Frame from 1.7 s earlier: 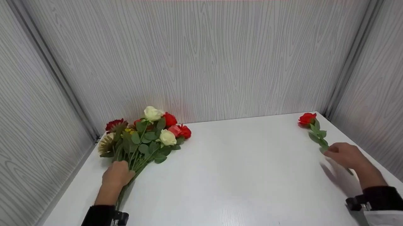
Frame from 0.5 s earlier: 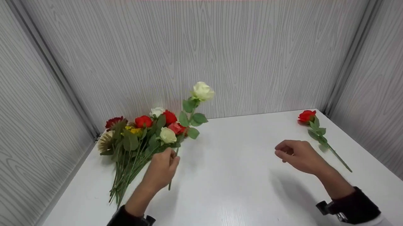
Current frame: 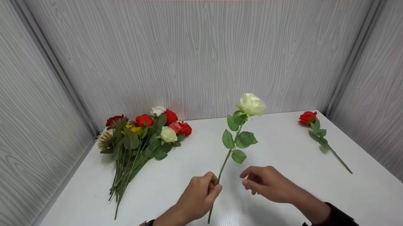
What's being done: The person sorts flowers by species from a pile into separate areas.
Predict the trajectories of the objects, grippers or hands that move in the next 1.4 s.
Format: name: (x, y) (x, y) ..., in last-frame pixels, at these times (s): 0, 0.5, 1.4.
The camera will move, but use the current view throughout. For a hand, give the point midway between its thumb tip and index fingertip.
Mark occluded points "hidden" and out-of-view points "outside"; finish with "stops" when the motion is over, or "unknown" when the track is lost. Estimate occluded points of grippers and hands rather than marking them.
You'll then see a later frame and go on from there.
cream rose with leafy stem: (230, 152) (248, 159) hidden
left hand: (218, 183) (230, 201) unknown
right hand: (239, 177) (230, 192) unknown

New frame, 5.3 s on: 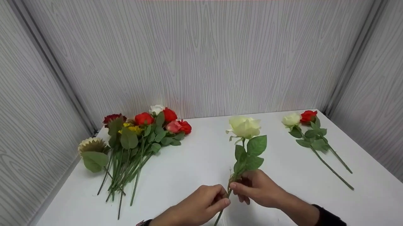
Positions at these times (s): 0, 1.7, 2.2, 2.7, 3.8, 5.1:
cream rose with broad leaves: (235, 172) (322, 135) hidden hidden (324, 151) (324, 151)
large red rose: (142, 154) (141, 154) (143, 150) (155, 140) (212, 152) (276, 120)
left hand: (226, 197) (135, 174) (142, 169) (154, 162) (204, 183) (193, 162)
right hand: (228, 183) (323, 142) unknown

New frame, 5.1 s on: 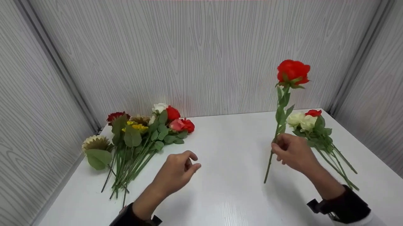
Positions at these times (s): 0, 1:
large red rose: (281, 119) (313, 145)
right hand: (269, 144) (316, 151)

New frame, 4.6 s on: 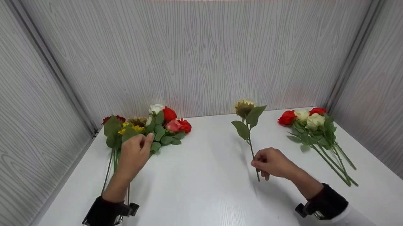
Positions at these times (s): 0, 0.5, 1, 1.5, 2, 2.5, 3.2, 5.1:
cream sunflower: (249, 138) (259, 141) (259, 148) stops
dark red sunflower: (113, 152) (113, 152) (112, 143) (112, 134) (167, 139) (202, 152) (215, 158) (248, 150)
left hand: (149, 138) (120, 145) unknown
right hand: (250, 163) (264, 157) (264, 159) (265, 158) (257, 162) (232, 194) (227, 205) (264, 173)

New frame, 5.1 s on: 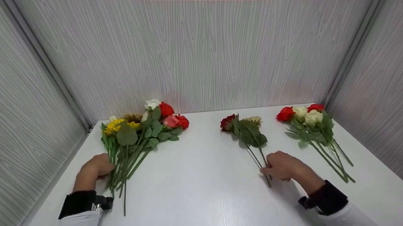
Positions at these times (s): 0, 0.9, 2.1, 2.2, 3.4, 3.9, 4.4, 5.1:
white tulip: hidden (153, 133) (188, 160) stops
blue and white tulip: hidden (108, 155) (108, 155) (108, 155) (109, 156) (100, 149) (116, 121) (188, 164)

